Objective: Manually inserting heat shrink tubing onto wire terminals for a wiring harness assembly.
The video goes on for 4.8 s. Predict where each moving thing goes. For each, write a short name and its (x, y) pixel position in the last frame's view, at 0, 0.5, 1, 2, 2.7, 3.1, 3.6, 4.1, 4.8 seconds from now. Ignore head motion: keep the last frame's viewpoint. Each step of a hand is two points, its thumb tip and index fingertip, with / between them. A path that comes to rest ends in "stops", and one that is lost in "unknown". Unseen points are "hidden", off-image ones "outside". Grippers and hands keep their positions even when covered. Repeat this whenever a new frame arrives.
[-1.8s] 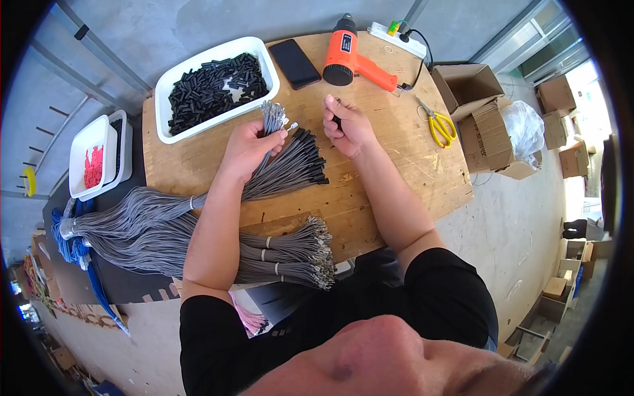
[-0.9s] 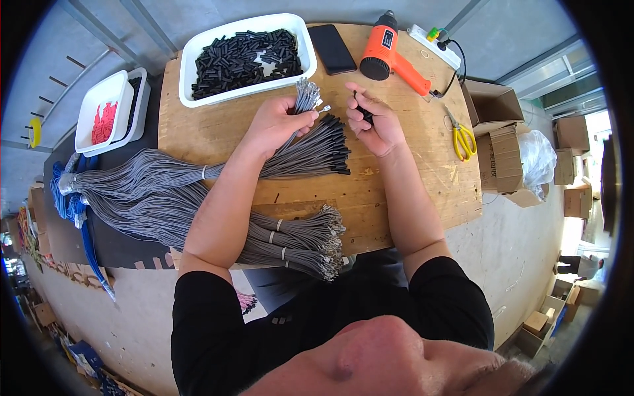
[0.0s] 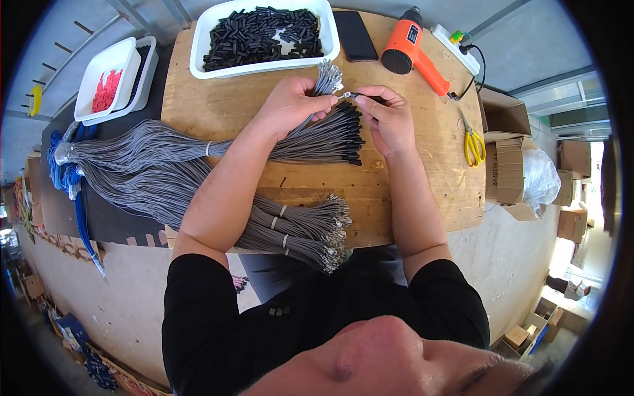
handful of black heat shrink tubes: (375, 100) (379, 100) (379, 101) (377, 112) (371, 117) (378, 112) (373, 103) (384, 103) (380, 110)
right hand: (360, 100)/(359, 91) (360, 98)/(360, 90) (361, 97)/(358, 90) (372, 90)/(362, 93) (362, 94)/(354, 97) (373, 88)/(363, 89) (353, 98)/(350, 95) (387, 86)/(377, 77) (378, 90)/(363, 86)

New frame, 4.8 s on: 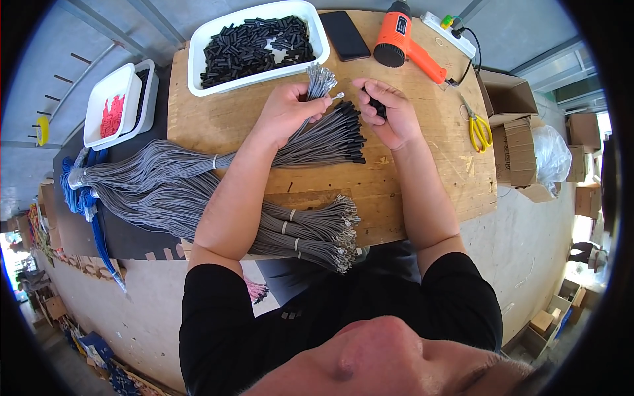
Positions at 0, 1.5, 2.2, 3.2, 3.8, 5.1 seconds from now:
bunch of gray wires with metal terminals: (319, 84) (325, 85) (322, 85) (312, 89) (320, 86) (338, 71)
handful of black heat shrink tubes: (377, 106) (375, 99) (369, 107) hidden (369, 95) (400, 88)
left hand: (328, 101)/(328, 101) (332, 106)/(327, 107) (330, 105)/(326, 108) (320, 104)/(318, 104) (327, 104)/(328, 102) (344, 98)/(342, 99)
right hand: (372, 86)/(357, 84) (358, 94)/(354, 90) (363, 87)/(356, 92) (351, 91)/(345, 94) (352, 92)/(347, 86) (392, 66)/(375, 63)

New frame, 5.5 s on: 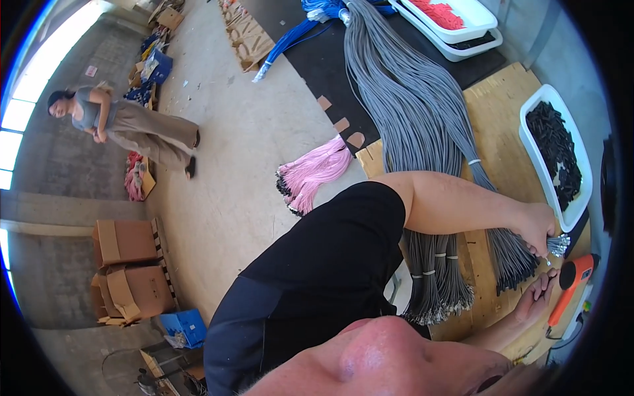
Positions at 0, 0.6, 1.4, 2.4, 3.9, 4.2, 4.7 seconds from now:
handful of black heat shrink tubes: (536, 295) (544, 275) (545, 284) (542, 282) (536, 286) stops
right hand: (554, 280)/(554, 269) (543, 268)/(549, 261) (545, 270)/(551, 263) (545, 270)/(550, 264) (550, 275)/(546, 268) stops

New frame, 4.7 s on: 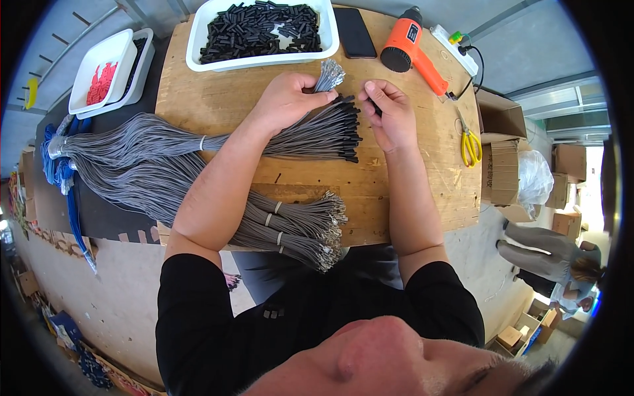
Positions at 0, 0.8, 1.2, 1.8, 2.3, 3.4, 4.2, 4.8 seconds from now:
handful of black heat shrink tubes: (376, 106) (369, 101) (374, 108) (381, 107) (373, 102) (378, 98) (373, 108) (366, 114)
right hand: (368, 86)/(362, 86) (354, 92)/(353, 94) (369, 87)/(361, 86) (379, 83)/(367, 83) (363, 90)/(358, 86) (359, 94)/(357, 85) (370, 86)/(358, 88) (359, 92)/(350, 93)

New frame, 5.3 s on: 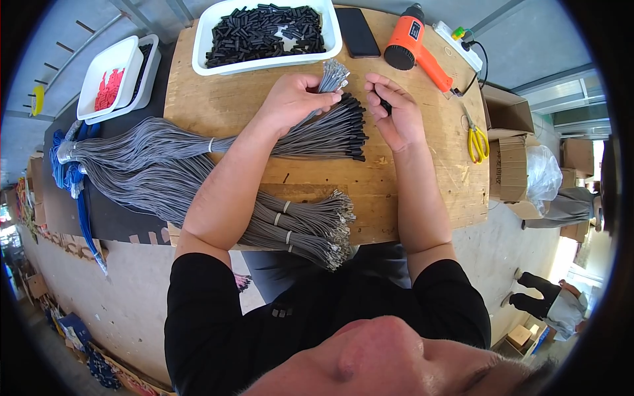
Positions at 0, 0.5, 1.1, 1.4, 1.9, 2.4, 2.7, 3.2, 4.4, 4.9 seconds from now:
handful of black heat shrink tubes: (384, 104) (385, 103) (376, 105) (378, 101) (381, 100) (381, 99) (376, 109) (371, 112) (377, 107) (375, 102)
right hand: (381, 84)/(369, 76) (385, 81)/(375, 82) (368, 90)/(362, 84) (364, 92)/(359, 84) (365, 91)/(361, 85) (367, 89)/(361, 87) (371, 85)/(360, 89) (364, 90)/(354, 93) (366, 87)/(359, 80) (358, 94)/(356, 95)

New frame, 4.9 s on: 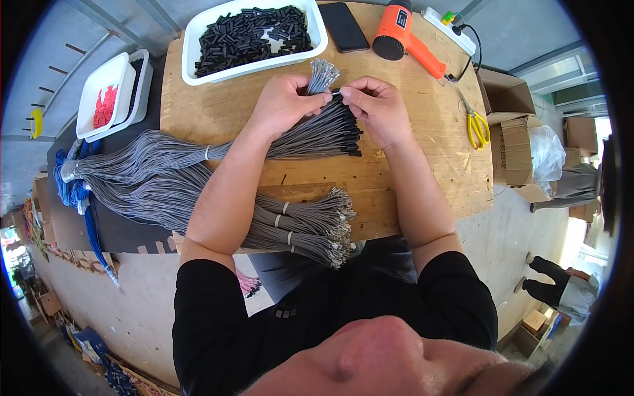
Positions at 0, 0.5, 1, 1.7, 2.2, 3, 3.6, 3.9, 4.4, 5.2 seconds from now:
handful of black heat shrink tubes: (366, 96) (378, 92) (378, 96) (379, 105) (370, 101) (373, 90) (373, 92) (372, 100) (367, 105) (366, 108)
right hand: (347, 89)/(346, 90) (377, 78)/(367, 73) (372, 78)/(365, 69) (378, 76)/(372, 70) (360, 83)/(354, 76) (353, 92)/(352, 81) (351, 94)/(349, 84) (361, 82)/(352, 81) (357, 84)/(348, 86) (353, 87)/(344, 89)

